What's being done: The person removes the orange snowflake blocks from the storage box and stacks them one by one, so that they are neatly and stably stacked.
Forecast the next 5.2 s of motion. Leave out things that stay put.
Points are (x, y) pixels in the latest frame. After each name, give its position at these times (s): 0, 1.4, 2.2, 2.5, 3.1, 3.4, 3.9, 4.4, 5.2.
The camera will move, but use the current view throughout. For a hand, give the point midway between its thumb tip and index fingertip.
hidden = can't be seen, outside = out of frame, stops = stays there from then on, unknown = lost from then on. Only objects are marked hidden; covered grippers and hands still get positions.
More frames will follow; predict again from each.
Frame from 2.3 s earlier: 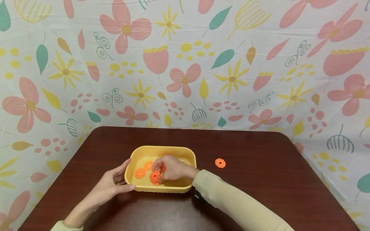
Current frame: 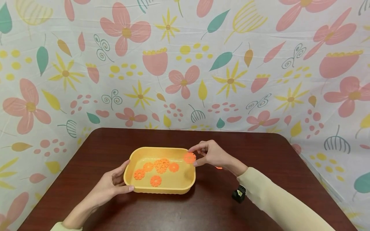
orange snowflake block: (190, 158) (220, 162) stops
right hand: (197, 158) (227, 162) (226, 164) (226, 164) (226, 164) (226, 164) (225, 162) (216, 161) (192, 164)

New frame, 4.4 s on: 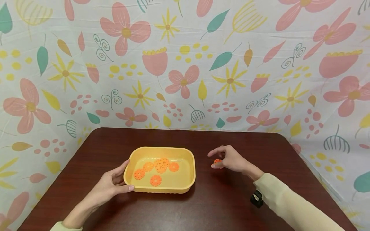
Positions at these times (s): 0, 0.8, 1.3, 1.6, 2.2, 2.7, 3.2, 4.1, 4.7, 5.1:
right hand: (216, 161) (192, 164) (179, 169) (173, 170) (164, 177) stops

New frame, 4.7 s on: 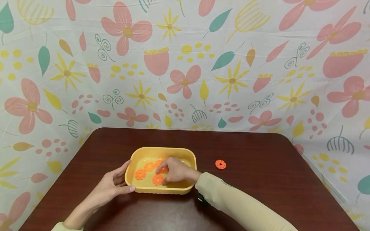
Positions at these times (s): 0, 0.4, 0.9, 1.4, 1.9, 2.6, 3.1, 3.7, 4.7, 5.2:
orange snowflake block: (158, 180) (158, 180) (157, 180) (157, 179) (158, 177) (159, 173) (159, 178) (160, 174) (181, 162) (193, 157)
right hand: (166, 180) (166, 180) (166, 180) (165, 180) (165, 178) (166, 174) (166, 179) (167, 174) (186, 162) (201, 158)

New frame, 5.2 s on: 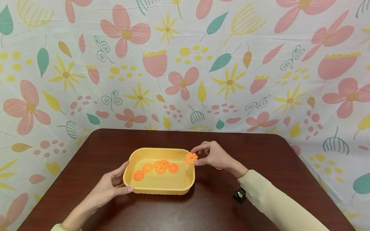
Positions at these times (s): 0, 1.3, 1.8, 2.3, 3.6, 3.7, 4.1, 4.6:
orange snowflake block: (191, 158) (219, 162) stops
right hand: (199, 159) (225, 162) (227, 163) (227, 164) (226, 165) (227, 165) (225, 164) (215, 164)

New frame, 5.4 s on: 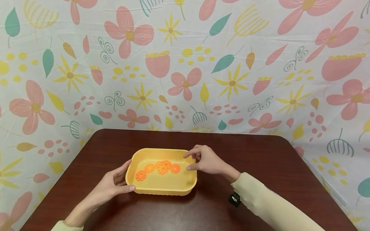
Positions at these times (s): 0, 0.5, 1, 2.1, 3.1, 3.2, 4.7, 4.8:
orange snowflake block: (162, 168) (162, 168) (162, 168) (162, 168) (162, 171) (161, 171) (158, 176) (158, 176)
right hand: (191, 164) (180, 165) (174, 166) (169, 171) (166, 174) stops

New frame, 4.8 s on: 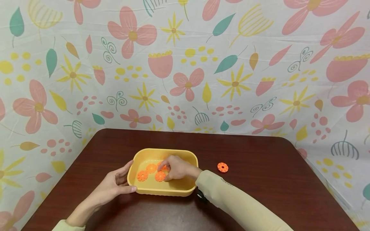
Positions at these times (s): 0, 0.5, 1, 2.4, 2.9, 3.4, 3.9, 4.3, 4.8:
orange snowflake block: (160, 176) (161, 176) (161, 177) (160, 178) (160, 175) (164, 172) (174, 168) (187, 163) (203, 162)
right hand: (167, 177) (169, 178) (169, 178) (168, 178) (167, 176) (171, 173) (180, 169) (193, 164) (210, 163)

